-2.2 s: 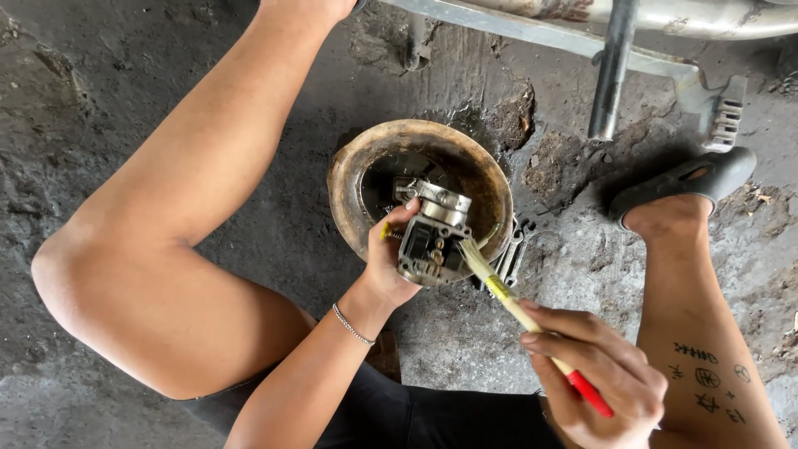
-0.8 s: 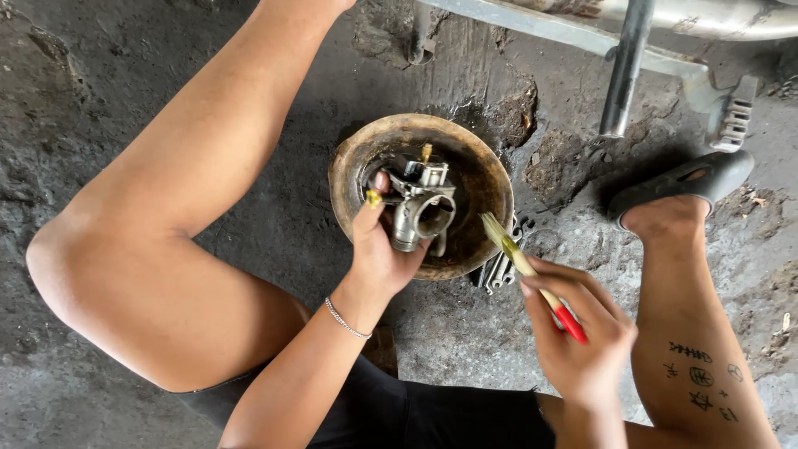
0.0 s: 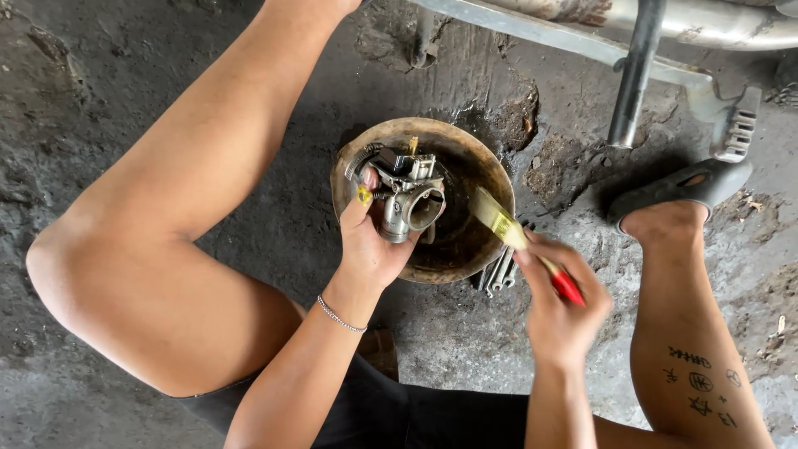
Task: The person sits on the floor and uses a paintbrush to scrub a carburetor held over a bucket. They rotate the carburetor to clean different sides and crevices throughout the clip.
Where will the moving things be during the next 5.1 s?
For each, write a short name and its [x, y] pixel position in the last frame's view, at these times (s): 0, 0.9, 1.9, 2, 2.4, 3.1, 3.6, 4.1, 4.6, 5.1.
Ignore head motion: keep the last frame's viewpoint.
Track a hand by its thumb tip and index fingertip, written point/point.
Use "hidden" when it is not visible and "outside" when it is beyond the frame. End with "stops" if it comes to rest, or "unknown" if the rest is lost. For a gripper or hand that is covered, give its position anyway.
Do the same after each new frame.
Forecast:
metal carburetor with hose: [409, 196] [431, 212] [435, 214] [435, 214] [437, 214] [436, 216] [429, 211] [436, 198] [428, 201] [426, 205]
paintbrush with red-tipped handle: [526, 247] [527, 300] [488, 313] [497, 314] [503, 304] [500, 313] [542, 284] [500, 292] [492, 291] [501, 297]
left hand: [370, 169]/[397, 161] [413, 195]/[445, 181] [423, 196]/[448, 191] [422, 200]/[433, 202] [423, 197]/[444, 195] [428, 203]/[426, 179] [418, 198]/[417, 181] [429, 202]/[409, 177] [449, 215]/[402, 191] [453, 226]/[401, 191]
right hand: [526, 253]/[527, 248] [532, 322]/[532, 322] [484, 326]/[478, 329] [493, 333]/[492, 333] [498, 326]/[496, 329] [495, 330]/[493, 330] [561, 306]/[568, 302] [496, 308]/[500, 306] [489, 305]/[489, 303] [494, 309]/[500, 309]

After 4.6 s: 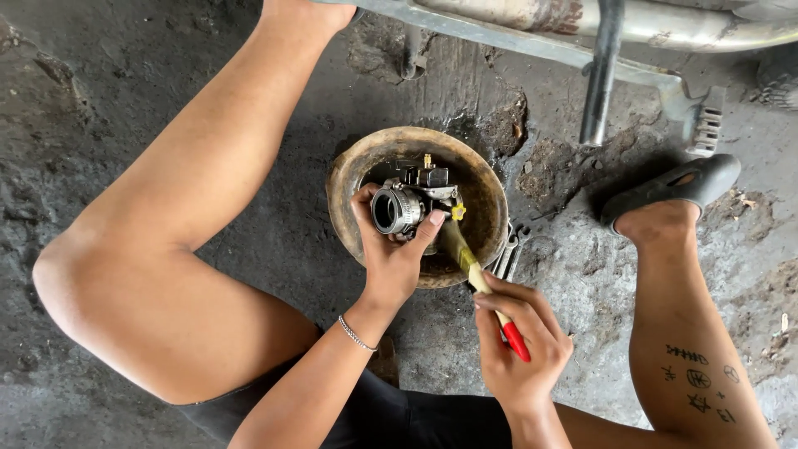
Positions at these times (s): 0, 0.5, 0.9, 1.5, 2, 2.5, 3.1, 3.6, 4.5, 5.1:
metal carburetor with hose: [418, 202] [416, 206] [420, 203] [423, 209] [418, 204] [394, 188] [400, 195] [428, 210] [436, 208] [435, 209]
paintbrush with red-tipped handle: [483, 287] [491, 292] [490, 286] [475, 296] [487, 317] [458, 229] [523, 244] [467, 279] [482, 272] [469, 269]
left hand: [438, 215]/[392, 193] [443, 225]/[392, 193] [418, 214]/[406, 174] [419, 228]/[411, 181] [410, 212]/[405, 167] [349, 177]/[366, 173] [373, 196]/[398, 169] [401, 207]/[443, 190] [410, 187]/[449, 193] [405, 179]/[455, 198]
right hand: [480, 301]/[480, 299] [484, 305]/[490, 304] [484, 299]/[486, 297] [475, 315]/[469, 322] [484, 340]/[480, 335] [460, 240]/[452, 239] [526, 258]/[534, 256] [461, 290]/[465, 292] [478, 275]/[475, 275] [465, 274]/[462, 272]

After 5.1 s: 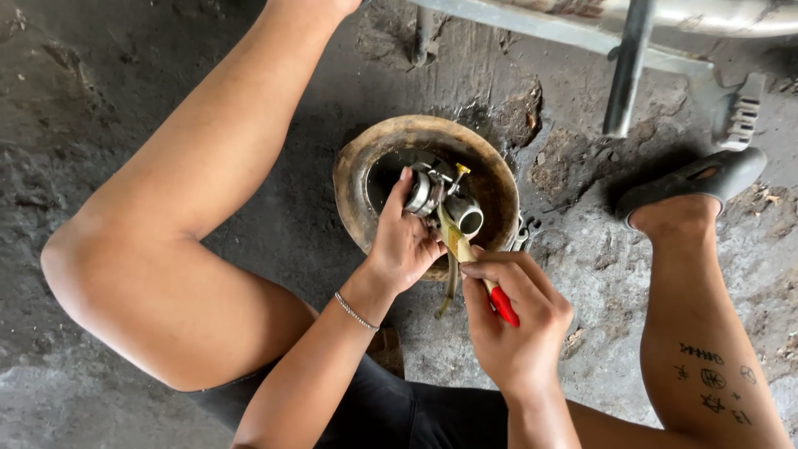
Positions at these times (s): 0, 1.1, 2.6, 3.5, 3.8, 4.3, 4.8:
metal carburetor with hose: [440, 202] [437, 199] [434, 200] [394, 178] [403, 180] [419, 201] [449, 193]
paintbrush with red-tipped handle: [474, 266] [472, 277] [456, 277] [487, 238] [458, 224] [532, 250] [556, 308]
left hand: [409, 171]/[461, 190] [406, 172]/[455, 188] [399, 170]/[451, 171] [349, 152]/[388, 158] [362, 155]/[405, 165] [382, 163]/[437, 154] [421, 191]/[434, 165]
right hand: [469, 271]/[467, 269] [469, 285]/[467, 286] [452, 287]/[449, 284] [487, 245]/[483, 249] [451, 224]/[451, 218] [529, 261]/[538, 262] [551, 319]/[564, 332]

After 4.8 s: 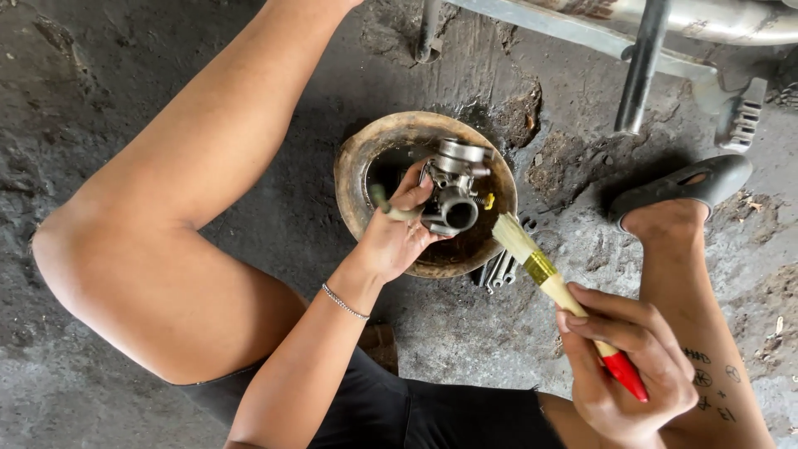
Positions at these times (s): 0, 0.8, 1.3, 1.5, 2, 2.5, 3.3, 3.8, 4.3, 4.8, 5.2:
metal carburetor with hose: [455, 187] [474, 230] [467, 221] [468, 218] [463, 220] [462, 219] [465, 223] [462, 222] [457, 218] [463, 225] [462, 223]
paintbrush with red-tipped handle: [564, 299] [545, 286] [541, 297] [523, 278] [528, 292] [532, 294] [533, 294] [518, 289] [520, 300] [515, 299] [512, 301]
left hand: [428, 184]/[440, 159] [451, 213]/[460, 194] [450, 215]/[450, 193] [448, 212]/[448, 196] [438, 202]/[452, 190] [442, 211]/[451, 193] [439, 201]/[461, 194] [433, 216]/[437, 226] [431, 211]/[441, 183] [437, 220]/[452, 197] [439, 221]/[451, 193]
right hand: [558, 311]/[572, 323] [540, 300]/[551, 313] [530, 311]/[540, 316] [521, 293]/[520, 295] [522, 309]/[525, 312] [520, 310]/[526, 317] [521, 312]/[529, 319] [507, 305]/[512, 308] [512, 323]/[518, 328] [506, 317]/[511, 321] [505, 322]/[509, 328]

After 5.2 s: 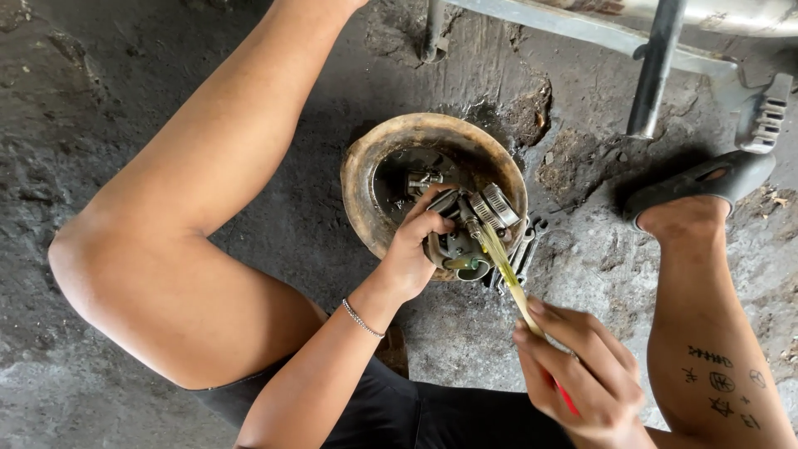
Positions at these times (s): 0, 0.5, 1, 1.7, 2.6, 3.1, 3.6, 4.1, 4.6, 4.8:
metal carburetor with hose: [471, 227] [466, 223] [453, 205] [451, 197] [447, 216] [459, 220] [460, 221] [457, 217] stops
paintbrush with red-tipped handle: [524, 309] [521, 293] [549, 307] [476, 239] [544, 266] [591, 265] [596, 248] [562, 252] [561, 266] [573, 250]
left hand: [448, 225]/[459, 197] [440, 220]/[454, 192] [432, 209]/[461, 197] [421, 199]/[447, 171] [426, 215]/[458, 194] [435, 219]/[473, 204] [437, 222]/[487, 201] [434, 218]/[473, 200] [432, 222]/[464, 213] [439, 208]/[478, 191]
right hand: [517, 330]/[520, 337] [515, 308]/[520, 318] [545, 320]/[552, 332] [463, 227]/[464, 227] [545, 274]/[549, 273] [597, 264]/[598, 271] [599, 245]/[606, 243] [559, 255]/[558, 251] [566, 268]/[562, 269] [573, 248]/[577, 253]

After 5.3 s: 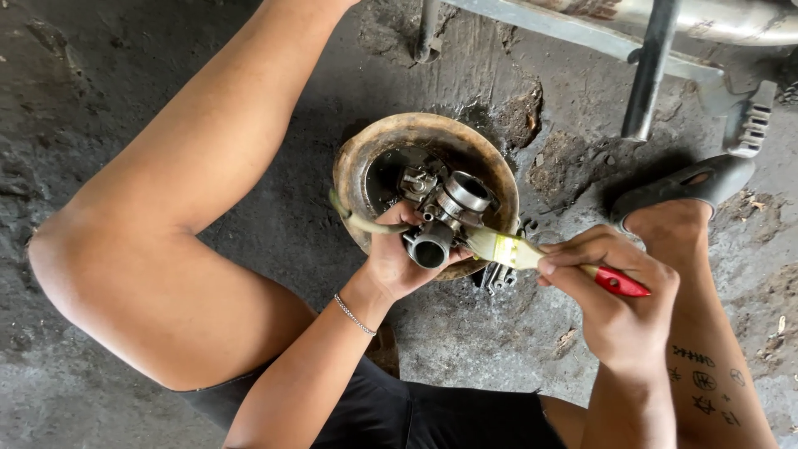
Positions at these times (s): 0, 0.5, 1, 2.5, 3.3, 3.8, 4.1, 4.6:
metal carburetor with hose: [445, 217] [437, 206] [398, 173] [437, 209] [426, 194] [426, 184] stops
paintbrush with red-tipped handle: [552, 262] [574, 260] [459, 209] [549, 257] [520, 285] [509, 274] [489, 276] [489, 273]
left hand: [422, 219]/[451, 210] [415, 208]/[456, 191] [371, 190]/[394, 157] [416, 204]/[467, 199] [405, 191]/[440, 181] [404, 183]/[437, 174] [400, 178]/[438, 174] [400, 176]/[434, 174]
right hand: [547, 264]/[549, 261] [582, 259]/[586, 267] [458, 220]/[457, 213] [547, 265]/[562, 263] [521, 299]/[532, 301] [506, 286]/[511, 287] [485, 281]/[485, 284] [482, 283]/[485, 286]

